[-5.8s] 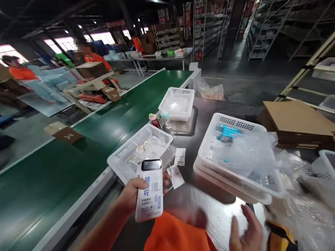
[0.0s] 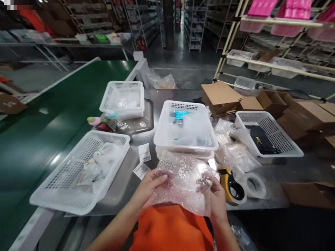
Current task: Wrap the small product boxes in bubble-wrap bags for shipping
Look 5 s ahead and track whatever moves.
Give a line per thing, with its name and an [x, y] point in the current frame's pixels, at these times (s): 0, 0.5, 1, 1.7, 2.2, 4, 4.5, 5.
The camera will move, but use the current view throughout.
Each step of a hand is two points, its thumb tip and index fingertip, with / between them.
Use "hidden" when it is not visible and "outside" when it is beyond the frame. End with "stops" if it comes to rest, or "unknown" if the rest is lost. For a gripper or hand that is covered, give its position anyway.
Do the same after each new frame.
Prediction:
small blue product box: hidden hidden hidden hidden hidden [179, 112] [162, 135] [124, 183]
clear bubble-wrap bag: [183, 181] [152, 187] [71, 174] [67, 156] [113, 178] hidden [106, 173] [118, 197]
left hand: [172, 176]/[171, 174] [131, 185]/[132, 171] [43, 184]/[26, 188] [55, 161]/[61, 159] [97, 173]/[107, 165] unknown
right hand: [198, 181]/[201, 175] [161, 182]/[165, 180] [150, 181]/[154, 181] [159, 181]/[163, 182] [129, 178]/[126, 171] [173, 117]/[174, 116] unknown

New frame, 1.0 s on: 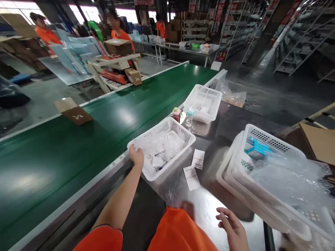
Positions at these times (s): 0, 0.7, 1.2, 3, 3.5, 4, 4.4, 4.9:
small blue product box: hidden hidden hidden [267, 152] [251, 172] [221, 209] [219, 202] [216, 211]
clear bubble-wrap bag: [152, 148] [164, 139] [211, 195] hidden [186, 172] [192, 205] [199, 189] [197, 181]
left hand: [140, 146]/[132, 142] [159, 139]/[160, 139] [205, 182]/[200, 172] unknown
right hand: [220, 212]/[218, 211] [234, 223]/[230, 223] [240, 216]/[220, 194] [255, 151]/[257, 151] unknown

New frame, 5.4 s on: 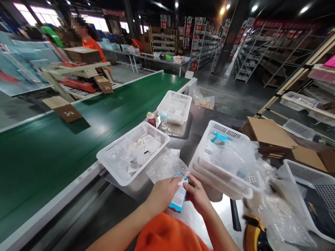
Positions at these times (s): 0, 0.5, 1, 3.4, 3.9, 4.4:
small blue product box: [179, 193] [169, 188] [170, 181] hidden [165, 184] hidden
clear bubble-wrap bag: [167, 171] [165, 172] [166, 173] [177, 185] [171, 192] [169, 187]
left hand: [176, 185]/[181, 181] [156, 188]/[162, 187] [154, 183]/[159, 183] [181, 214]/[188, 213] [160, 183]/[162, 181] [181, 227]/[186, 228]
right hand: [181, 183]/[180, 176] [171, 189]/[176, 175] [174, 182]/[181, 174] unknown

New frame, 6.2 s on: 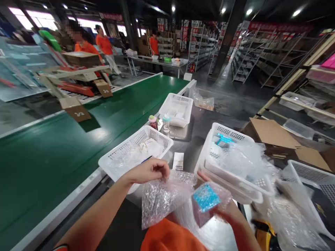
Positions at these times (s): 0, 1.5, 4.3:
clear bubble-wrap bag: [163, 197] [167, 167] hidden
left hand: [164, 178]/[167, 177] [167, 165]/[177, 155] unknown

